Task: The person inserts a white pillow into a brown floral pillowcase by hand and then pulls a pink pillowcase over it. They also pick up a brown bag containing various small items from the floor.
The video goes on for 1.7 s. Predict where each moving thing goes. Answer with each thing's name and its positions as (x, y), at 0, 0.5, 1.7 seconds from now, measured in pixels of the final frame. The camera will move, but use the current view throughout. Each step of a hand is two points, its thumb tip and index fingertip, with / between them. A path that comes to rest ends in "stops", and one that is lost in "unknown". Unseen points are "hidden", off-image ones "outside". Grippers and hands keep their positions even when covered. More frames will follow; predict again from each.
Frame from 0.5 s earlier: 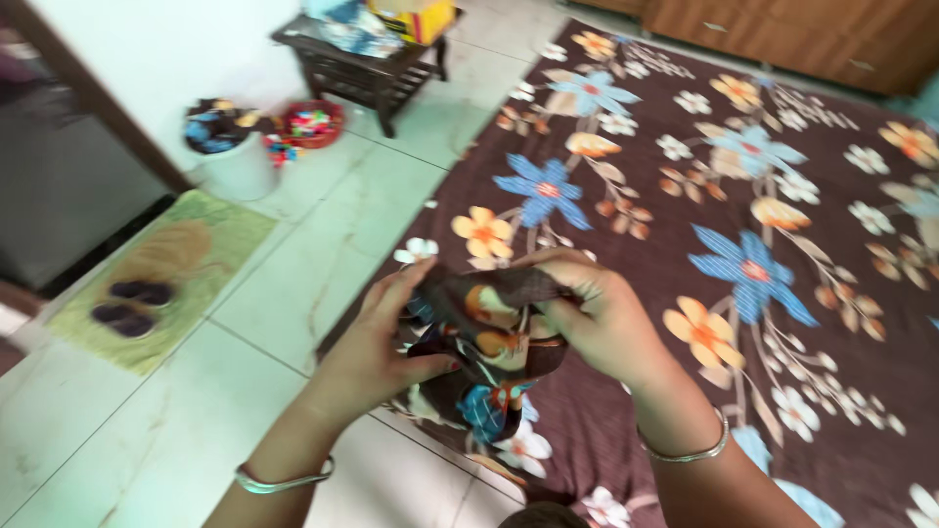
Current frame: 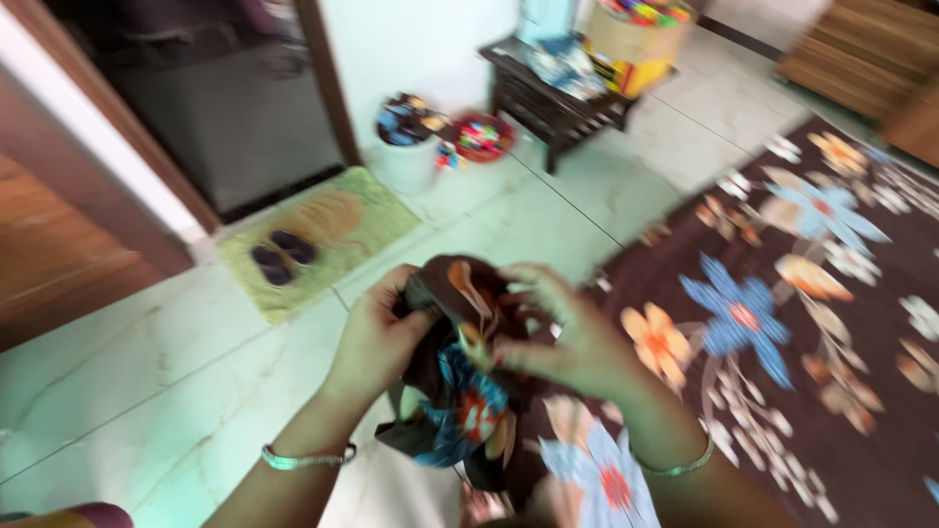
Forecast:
brown floral pillowcase: (458, 367) (366, 198) (369, 40)
left hand: (431, 315)/(439, 296) (345, 157)/(349, 139) (322, 21)/(328, 21)
right hand: (497, 360)/(502, 273) (406, 173)/(389, 139) (404, 40)/(403, 22)

